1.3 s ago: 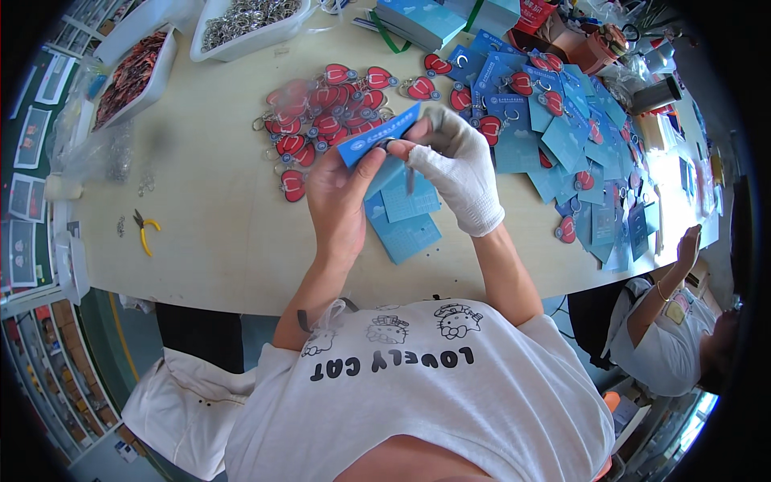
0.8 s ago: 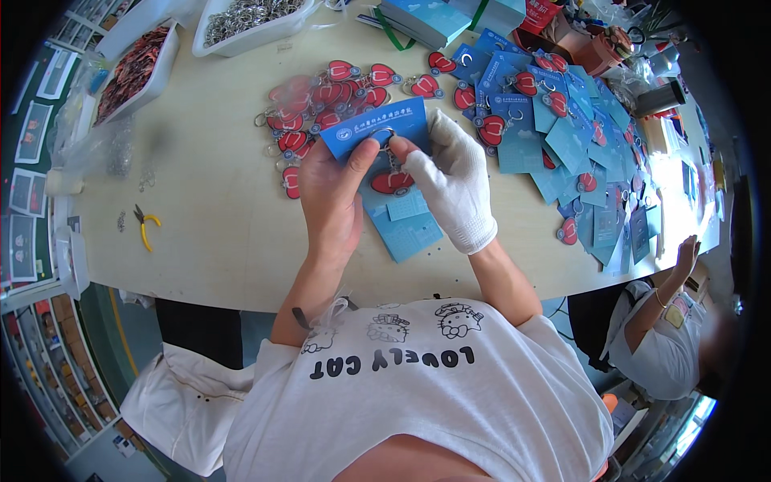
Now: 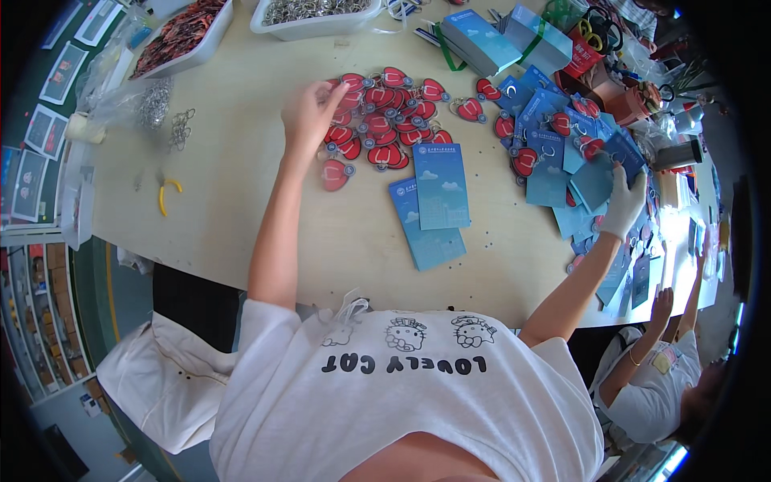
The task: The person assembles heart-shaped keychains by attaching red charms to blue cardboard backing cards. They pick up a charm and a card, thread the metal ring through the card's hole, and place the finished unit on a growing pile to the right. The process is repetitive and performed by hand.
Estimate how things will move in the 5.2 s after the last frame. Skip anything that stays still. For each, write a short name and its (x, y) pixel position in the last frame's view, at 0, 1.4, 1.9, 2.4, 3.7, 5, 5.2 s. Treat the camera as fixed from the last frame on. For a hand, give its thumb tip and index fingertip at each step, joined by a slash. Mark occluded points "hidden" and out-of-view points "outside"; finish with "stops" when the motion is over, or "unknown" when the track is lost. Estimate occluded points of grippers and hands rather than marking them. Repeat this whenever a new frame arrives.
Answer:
blue backing card: (441, 186) (451, 187) (442, 177) (444, 165) (436, 173) (427, 168) (420, 168)
red heart keychain: hidden (483, 195) (477, 197) (453, 198) (452, 216) (430, 204) (431, 206)
left hand: (352, 91)/(334, 89) (434, 184)/(405, 158) (422, 160)/(415, 145) (424, 160)/(422, 146) (431, 182)/(428, 164) (417, 160)/(411, 147) (401, 146)/(401, 142)
right hand: (617, 168)/(631, 162) (487, 159)/(477, 162) (472, 158)/(468, 162) (449, 165)/(450, 161) (439, 180)/(445, 183) (442, 173)/(437, 158) (439, 172)/(437, 157)

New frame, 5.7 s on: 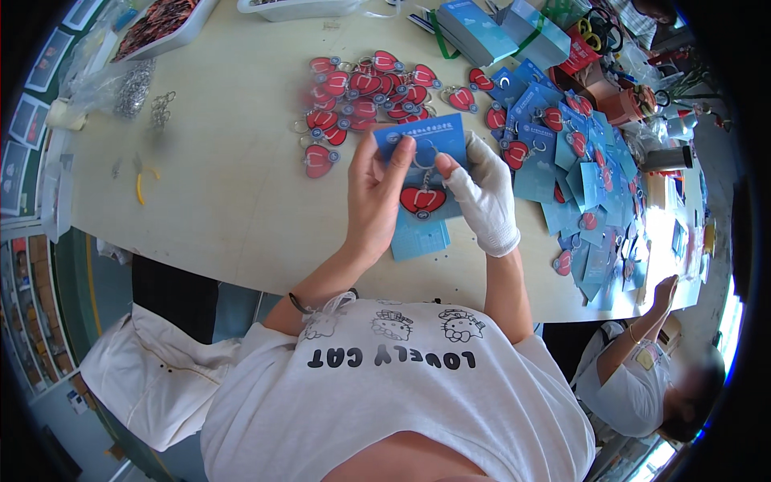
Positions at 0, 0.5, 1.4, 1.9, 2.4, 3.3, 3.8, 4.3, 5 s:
blue backing card: (422, 166) (455, 177) hidden hidden hidden hidden hidden hidden hidden
blue backing card: (418, 235) (418, 235) (418, 235) (413, 213) (404, 191) (431, 165) (430, 171) hidden hidden
red heart keychain: hidden hidden (382, 133) (472, 192) (433, 226) (437, 189) (426, 211) hidden hidden
left hand: (408, 140)/(408, 134) (416, 135)/(400, 114) (382, 113)/(379, 114) (394, 192)/(380, 161) (385, 164)/(377, 152) (422, 160)/(423, 147) (426, 161)/(415, 126) (328, 87)/(309, 78) (398, 162)/(406, 151)
right hand: (438, 162)/(436, 142) (482, 165)/(481, 147) (425, 120)/(402, 124) (485, 156)/(471, 161) (424, 199)/(417, 197) (455, 165)/(453, 157) (449, 173)/(454, 141) (618, 154)/(648, 160) (439, 157)/(432, 154)

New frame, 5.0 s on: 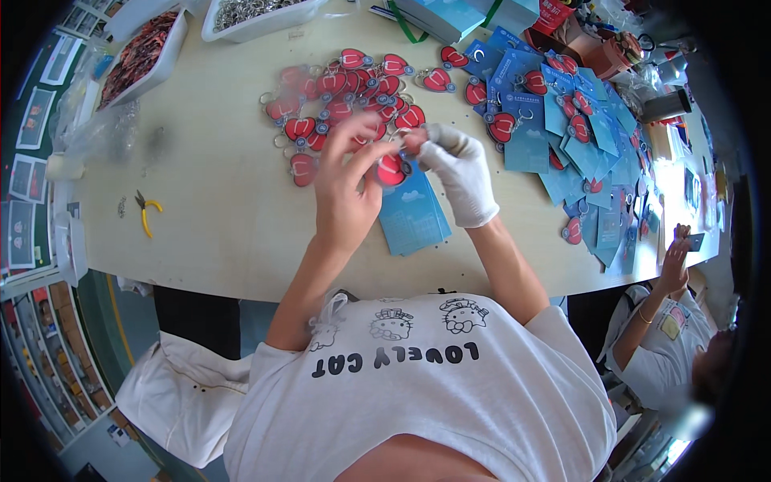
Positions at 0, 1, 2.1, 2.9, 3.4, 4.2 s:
blue backing card: (411, 211) (394, 178) (379, 141) (373, 147) (389, 147) hidden
red heart keychain: (390, 169) (442, 208) (398, 171) (392, 188) (403, 183) hidden
left hand: (374, 158)/(378, 145) (395, 165)/(377, 162) (374, 149)/(368, 132) (365, 144)/(358, 126) (382, 142)/(372, 126) (313, 98)/(306, 90)
right hand: (414, 144)/(408, 142) (421, 173)/(413, 175) (405, 140)/(406, 145) (404, 135)/(396, 129) (412, 135)/(403, 124) (472, 119)/(453, 115)

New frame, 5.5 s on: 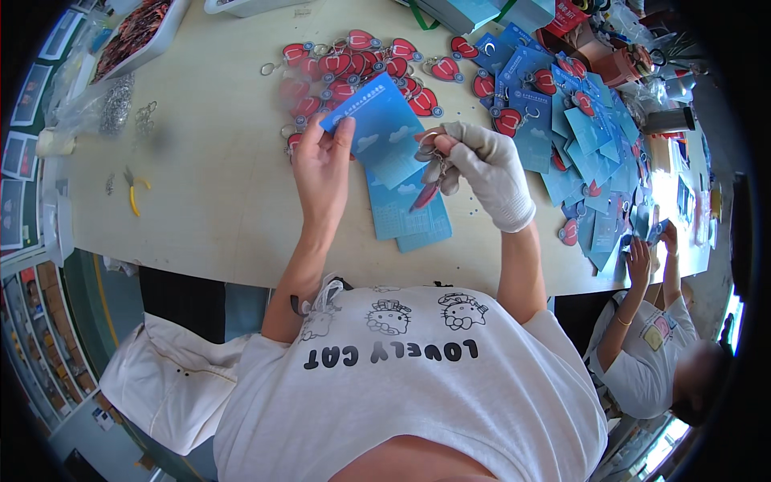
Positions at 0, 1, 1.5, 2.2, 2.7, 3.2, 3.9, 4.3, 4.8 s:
blue backing card: (382, 130) (409, 101) (390, 116) (374, 110) (580, 99) hidden hidden hidden hidden
red heart keychain: (425, 195) (410, 132) (409, 155) (397, 157) (548, 88) hidden hidden hidden hidden
blue backing card: (398, 207) (398, 207) (398, 207) (398, 207) (398, 207) (398, 207) (399, 189) (393, 181) (396, 149)
red heart keychain: hidden hidden hidden hidden (289, 56) (300, 54) (459, 178) (429, 220) (425, 176)
left hand: (352, 121)/(352, 121) (391, 123)/(391, 101) (378, 120)/(388, 105) (360, 107)/(358, 99) (303, 83)/(276, 71) (283, 65)/(272, 55) (397, 173)/(366, 144) (388, 157)/(365, 143) (374, 133)/(364, 129)
right hand: (446, 144)/(428, 138) (420, 120)/(424, 124) (421, 129)/(427, 126) (405, 127)/(420, 117) (591, 116)/(591, 109) (588, 105)/(602, 90) (499, 133)/(490, 130) (414, 182)/(410, 187) (422, 143)/(416, 140)

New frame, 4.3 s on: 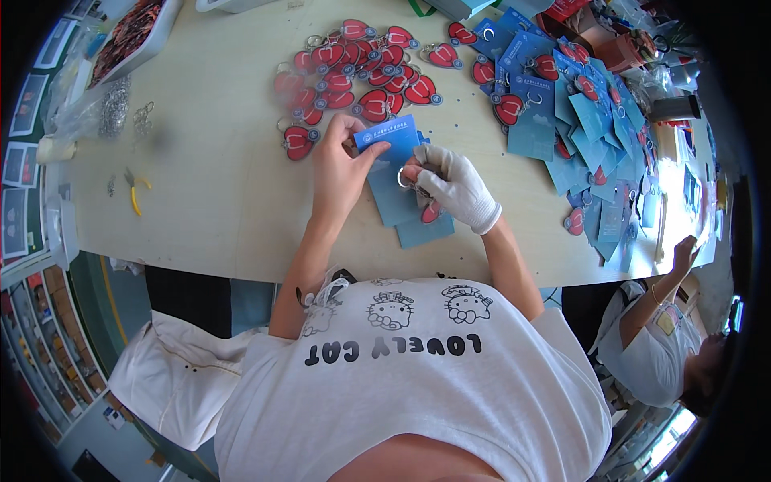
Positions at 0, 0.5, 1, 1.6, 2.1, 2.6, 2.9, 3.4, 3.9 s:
blue backing card: (393, 171) (392, 139) (393, 116) (376, 119) (577, 104) hidden hidden hidden hidden
red heart keychain: (430, 211) (424, 166) (413, 153) (392, 169) (536, 90) hidden hidden hidden hidden
blue backing card: hidden (396, 190) (396, 190) (396, 190) (396, 190) (396, 190) (396, 190) (401, 170) (394, 126)
red heart keychain: hidden hidden hidden hidden hidden (301, 75) (383, 131) (416, 138) (435, 173)
left hand: (387, 147)/(363, 133) (370, 123)/(360, 119) (396, 132)/(385, 109) (351, 100)/(349, 92) (323, 79)/(294, 65) (300, 63)/(292, 66) (376, 107)/(376, 103) (392, 157)/(360, 128) (389, 130)/(380, 114)
right hand: (415, 172)/(411, 177) (421, 131)/(415, 128) (426, 121)/(422, 118) (403, 130)/(415, 112) (592, 115)/(592, 104) (574, 90)/(580, 77) (397, 107)/(385, 102) (454, 127)/(448, 123) (446, 155)/(450, 152)

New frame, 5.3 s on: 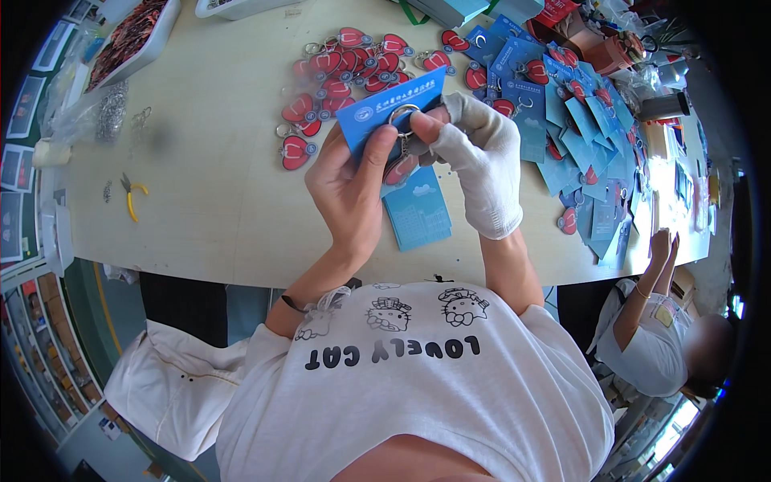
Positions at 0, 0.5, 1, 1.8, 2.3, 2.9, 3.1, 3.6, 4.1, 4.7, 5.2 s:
blue backing card: (392, 124) (378, 126) (438, 137) hidden hidden hidden hidden hidden hidden hidden hidden
red heart keychain: (401, 169) (397, 180) (423, 174) hidden hidden hidden hidden hidden hidden hidden hidden
blue backing card: (417, 211) (417, 211) (417, 211) (417, 211) (417, 211) (405, 189) (394, 168) (409, 144) (412, 134) (398, 123) (371, 116)
red heart keychain: hidden hidden hidden (395, 40) (418, 159) (458, 195) (443, 214) (431, 173) (421, 165) (416, 170) (395, 169)
left hand: (388, 133)/(383, 115) (369, 129)/(363, 112) (406, 106)/(401, 89) (389, 52)/(388, 43) (401, 157)/(406, 138) (383, 163)/(367, 147) (375, 144)/(364, 140) (384, 113)/(388, 112) (406, 134)/(404, 115) (398, 127)/(362, 80) (373, 118)/(339, 89)
right hand: (422, 123)/(417, 129) (402, 133)/(405, 141) (491, 131)/(488, 111) (526, 89)/(503, 81) (438, 138)/(430, 137) (454, 160)/(447, 164) (434, 182)/(425, 179) (443, 136)/(436, 126) (445, 129)/(440, 120) (426, 137)/(428, 117) (403, 157)/(408, 116)

